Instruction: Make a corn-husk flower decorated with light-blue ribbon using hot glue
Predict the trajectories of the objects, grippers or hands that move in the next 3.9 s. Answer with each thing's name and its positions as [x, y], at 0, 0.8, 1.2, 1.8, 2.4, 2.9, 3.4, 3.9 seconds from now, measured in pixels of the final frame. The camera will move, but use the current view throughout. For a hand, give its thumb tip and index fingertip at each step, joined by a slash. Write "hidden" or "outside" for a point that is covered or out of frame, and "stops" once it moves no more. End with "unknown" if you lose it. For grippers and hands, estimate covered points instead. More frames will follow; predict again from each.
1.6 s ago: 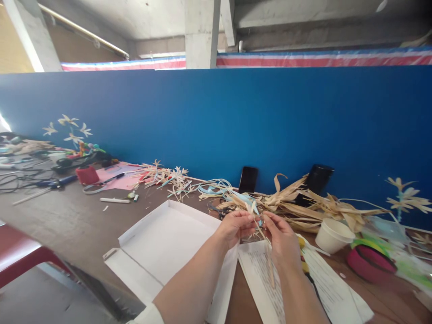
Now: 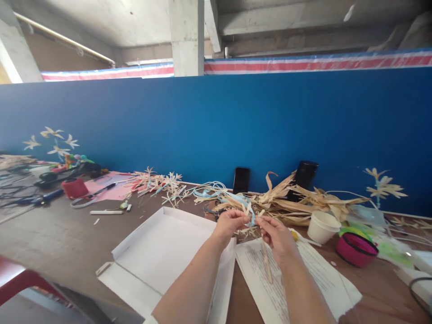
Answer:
left hand: [250, 218]/[247, 218] [254, 221]/[250, 219] [255, 222]/[251, 221] [254, 223]/[251, 221] [254, 224]/[247, 207] [256, 224]/[255, 220] [255, 225]/[252, 223] [255, 223]/[251, 222]

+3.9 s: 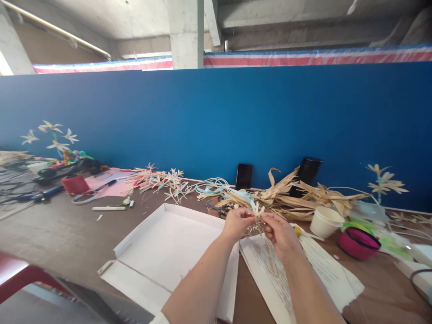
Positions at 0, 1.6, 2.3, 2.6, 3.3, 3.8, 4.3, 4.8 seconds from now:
yellow hot glue gun: [298, 231] [299, 227] [303, 220] [295, 224] [291, 225] stops
right hand: [262, 214]/[263, 216] [299, 234]/[304, 238] [292, 233]/[290, 229] [284, 236]/[286, 238] [282, 235]/[285, 242] stops

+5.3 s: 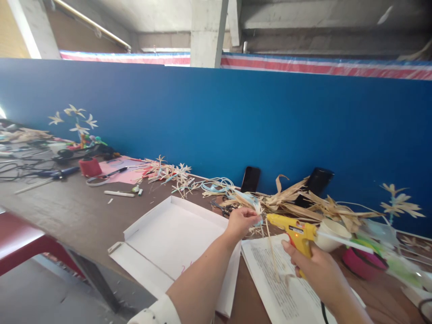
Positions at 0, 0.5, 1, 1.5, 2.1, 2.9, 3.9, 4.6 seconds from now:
corn-husk flower: [261, 213] [259, 212] [260, 213] [262, 214] [263, 214] [266, 221] [265, 221] [263, 214]
yellow hot glue gun: [297, 232] [316, 239] [307, 252] [312, 257] stops
right hand: [287, 240]/[289, 251] [300, 243]/[302, 237] [299, 250]/[298, 249] [309, 237]/[313, 243] [270, 215]/[268, 215] [270, 221]/[269, 222] [268, 221]/[268, 221] [269, 218]/[267, 215]

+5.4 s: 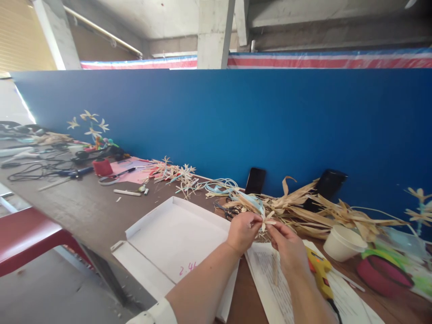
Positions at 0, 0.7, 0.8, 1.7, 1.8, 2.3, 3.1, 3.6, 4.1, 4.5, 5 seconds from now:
right hand: [268, 223]/[267, 221] [276, 220]/[271, 219] [274, 220]/[269, 222] [264, 226]/[266, 222] [269, 224]/[268, 219] [269, 224]/[268, 221] [269, 224]/[268, 228] [270, 224]/[268, 226] [268, 224]/[266, 227] [269, 223]/[266, 228] [278, 221]/[272, 221]

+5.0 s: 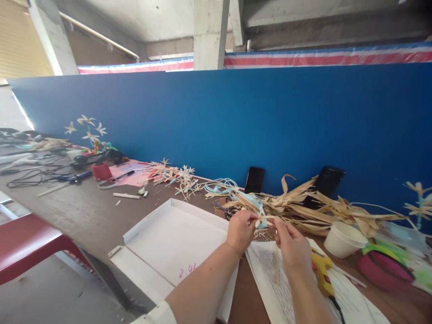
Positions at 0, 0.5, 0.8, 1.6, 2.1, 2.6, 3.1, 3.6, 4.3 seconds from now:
corn-husk flower: [263, 220] [263, 219] [266, 218] [268, 218] [265, 220] [264, 219] [268, 230] [272, 245] [272, 244]
left hand: [257, 221]/[259, 220] [265, 221]/[260, 220] [267, 224]/[262, 219] [267, 221]/[266, 217] [267, 224]/[264, 222] [267, 225]/[261, 225] [269, 237]/[264, 236] [272, 249]/[270, 245] [273, 248]/[271, 245]
right hand: [277, 220]/[272, 220] [264, 224]/[263, 221] [267, 223]/[264, 222] [266, 222]/[265, 222] [263, 224]/[262, 225] [269, 229]/[268, 219] [289, 217]/[272, 222] [270, 231]/[269, 235] [270, 227]/[267, 231]

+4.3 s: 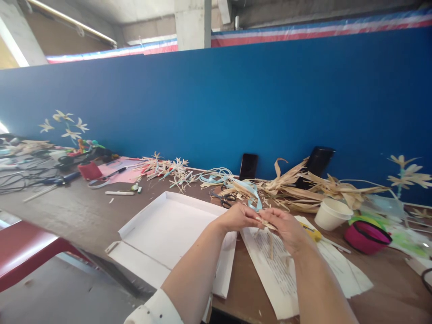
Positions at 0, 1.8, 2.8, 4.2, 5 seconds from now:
corn-husk flower: [266, 224] hidden [220, 177] [240, 191] [240, 192]
black-handled scissors: [221, 200] [221, 200] [231, 187] [259, 208] [262, 213]
right hand: [263, 209]/[261, 213] [258, 194]/[256, 196] [236, 191]/[234, 186] [260, 210]/[255, 207] [264, 212]/[257, 211]

